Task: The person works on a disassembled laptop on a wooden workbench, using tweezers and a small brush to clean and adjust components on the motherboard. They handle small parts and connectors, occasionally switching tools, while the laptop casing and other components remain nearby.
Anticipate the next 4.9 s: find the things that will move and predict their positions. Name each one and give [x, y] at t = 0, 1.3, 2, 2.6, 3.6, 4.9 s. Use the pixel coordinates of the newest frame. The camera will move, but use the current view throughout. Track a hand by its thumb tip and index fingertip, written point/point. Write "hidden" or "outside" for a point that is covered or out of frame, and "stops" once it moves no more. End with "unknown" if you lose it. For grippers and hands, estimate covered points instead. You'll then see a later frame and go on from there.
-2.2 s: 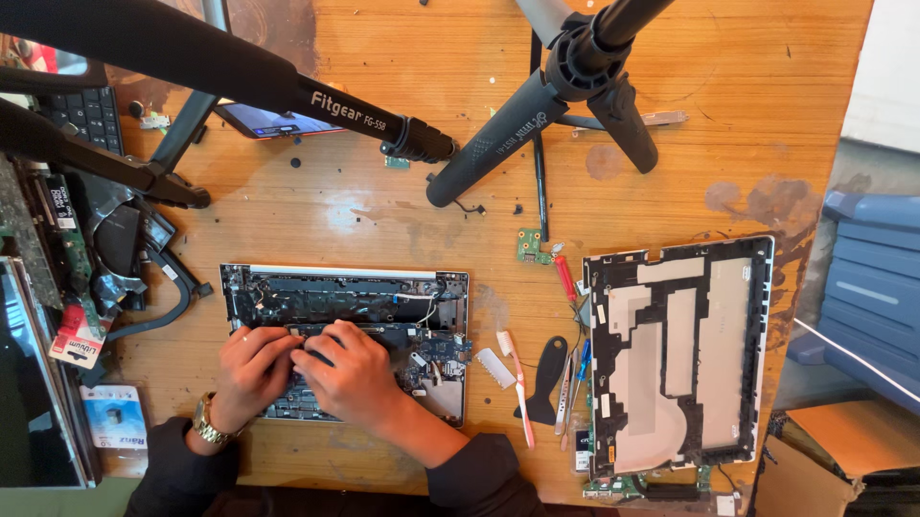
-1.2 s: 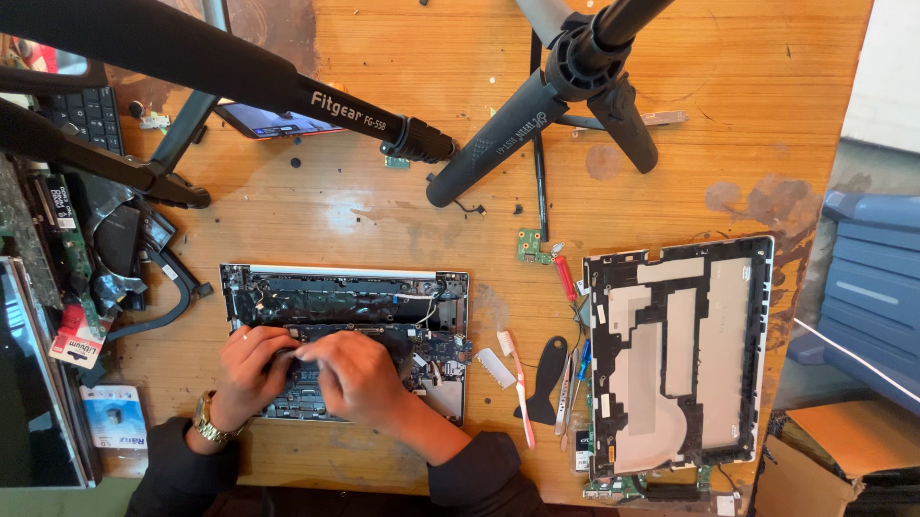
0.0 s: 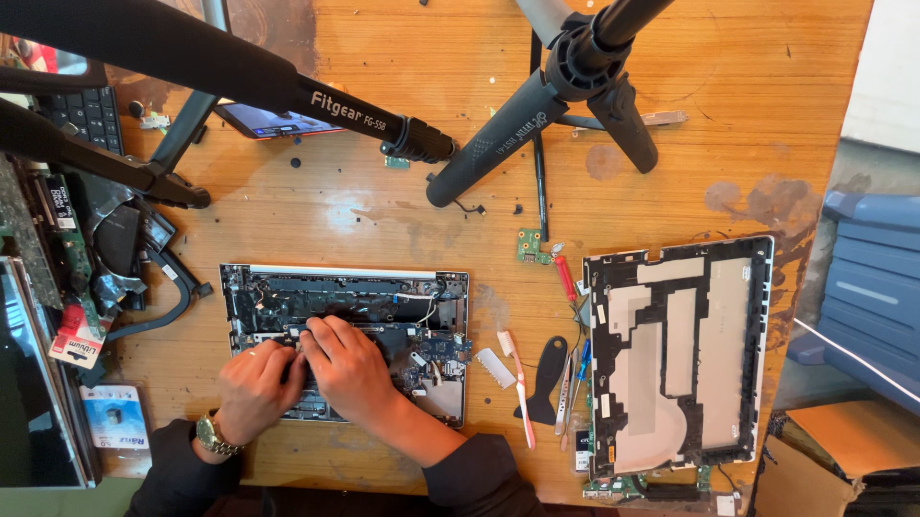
pink and white toothbrush: [519, 388] [519, 388] [519, 388] [535, 415] [348, 415] [352, 402]
left hand: [299, 357]/[290, 356] [289, 365]/[285, 364] [307, 389]/[318, 380] [324, 405]/[330, 398] [309, 410]/[315, 418] [324, 377]/[324, 364]
right hand: [309, 355]/[307, 331] [303, 367]/[298, 347] [416, 431]/[417, 424] [530, 419]/[544, 416] [375, 424]/[359, 408] [366, 411]/[366, 394]

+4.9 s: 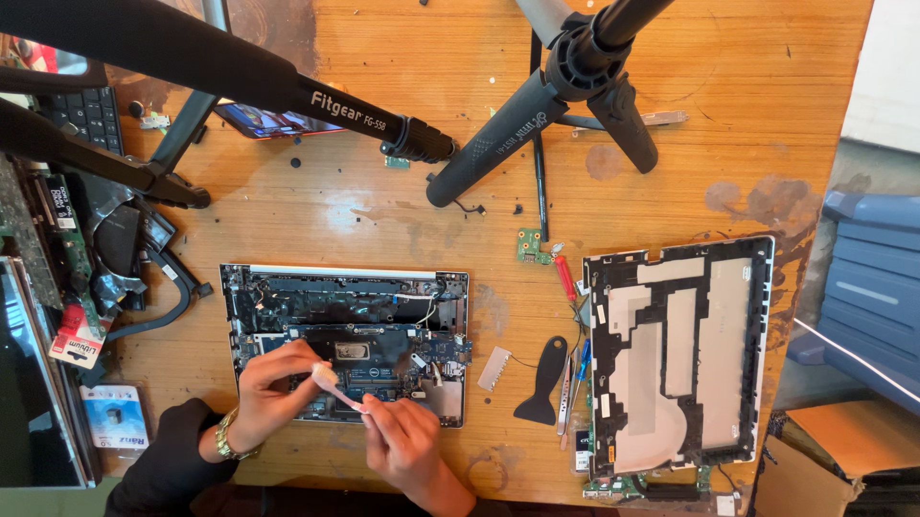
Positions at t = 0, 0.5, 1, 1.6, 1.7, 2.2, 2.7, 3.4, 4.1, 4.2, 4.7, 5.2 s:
pink and white toothbrush: [354, 404] [380, 399] [496, 411] stops
metal tweezers: [565, 393] [565, 393] [565, 393] [544, 439] [483, 453] [408, 448] [388, 434] [362, 412] [359, 439] [359, 434] [357, 413] [351, 419]
coin cell battery: hidden hidden [333, 340] [330, 345] [333, 347] [332, 355] [332, 359] [332, 359] [333, 356] [333, 356] [325, 360] [325, 359]
left hand: [325, 378]/[325, 366] [327, 375]/[334, 357] [310, 367]/[330, 338] [295, 374]/[320, 345] [313, 368]/[326, 347] [329, 371]/[328, 354] [333, 404]/[333, 387] [334, 408]/[330, 384] [332, 371]/[321, 348] [327, 371]/[323, 354] [319, 370]/[317, 355] [315, 376]/[317, 358]
right hand: [368, 412]/[368, 395] [397, 412]/[399, 392] [507, 427]/[518, 415] [532, 437]/[548, 437] [477, 450]/[479, 453] [375, 438]/[381, 428] [361, 421]/[370, 409] [347, 400]/[342, 385] [342, 419]/[338, 399] [342, 418]/[340, 398] [341, 402]/[344, 387] [337, 398]/[348, 401]

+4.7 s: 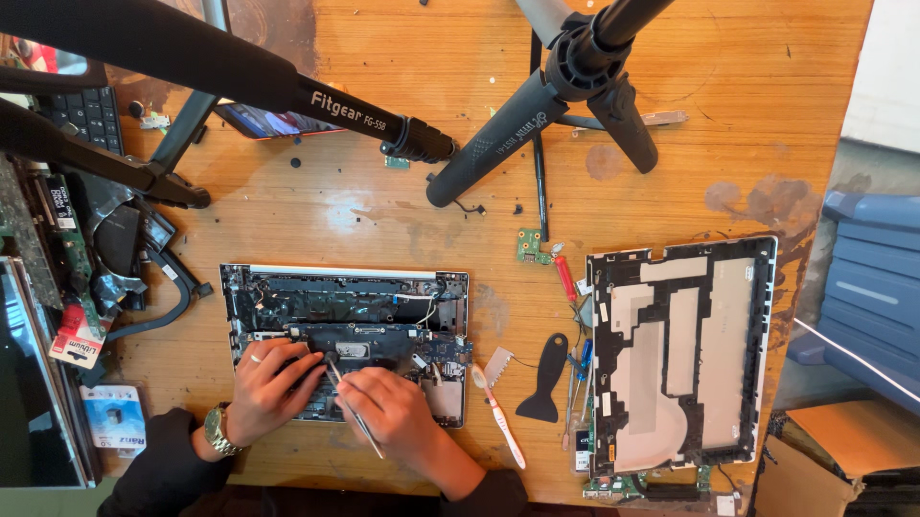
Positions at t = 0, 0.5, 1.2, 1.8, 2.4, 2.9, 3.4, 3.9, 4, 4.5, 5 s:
left hand: [319, 369]/[317, 354] [315, 375]/[317, 357] [341, 406]/[318, 362] [336, 402]/[323, 364] stops

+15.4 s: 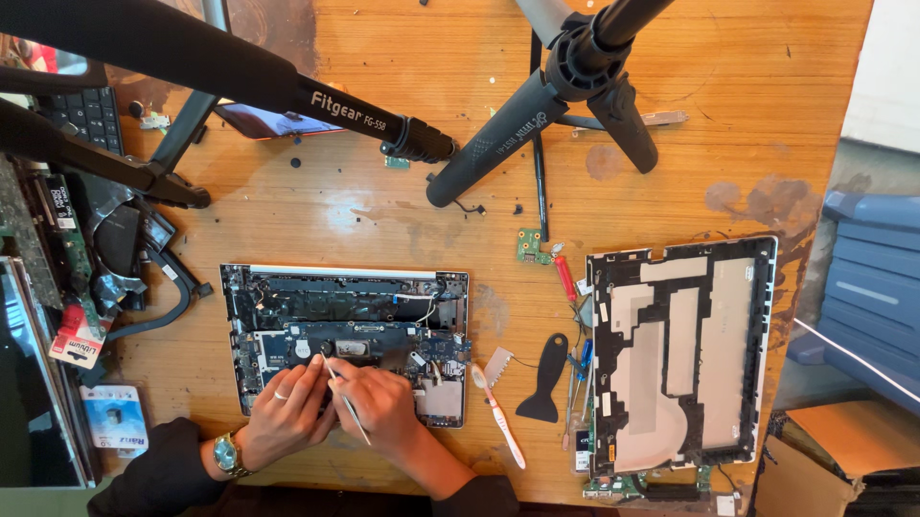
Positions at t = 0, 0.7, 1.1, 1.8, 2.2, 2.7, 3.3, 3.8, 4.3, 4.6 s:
metal tweezers: [348, 401] [345, 399] [346, 394] [345, 431] [348, 436] [347, 437] [353, 432] [354, 428] [354, 435] [353, 447]
left hand: [336, 400]/[322, 367] [335, 400]/[322, 370] [334, 401]/[322, 367] [320, 402]/[315, 375] [296, 413]/[294, 396] [294, 418]/[301, 408] [295, 422]/[302, 414] [294, 425]/[303, 413] [298, 424]/[309, 410] [295, 435]/[300, 429]
right hand: [335, 384]/[341, 381] [331, 383]/[339, 381] [332, 377]/[341, 375] [328, 422]/[333, 415] [328, 434]/[339, 425] [324, 437]/[338, 425] [326, 435]/[341, 424] [326, 435]/[342, 420] [329, 437]/[346, 427] [325, 447]/[344, 438]

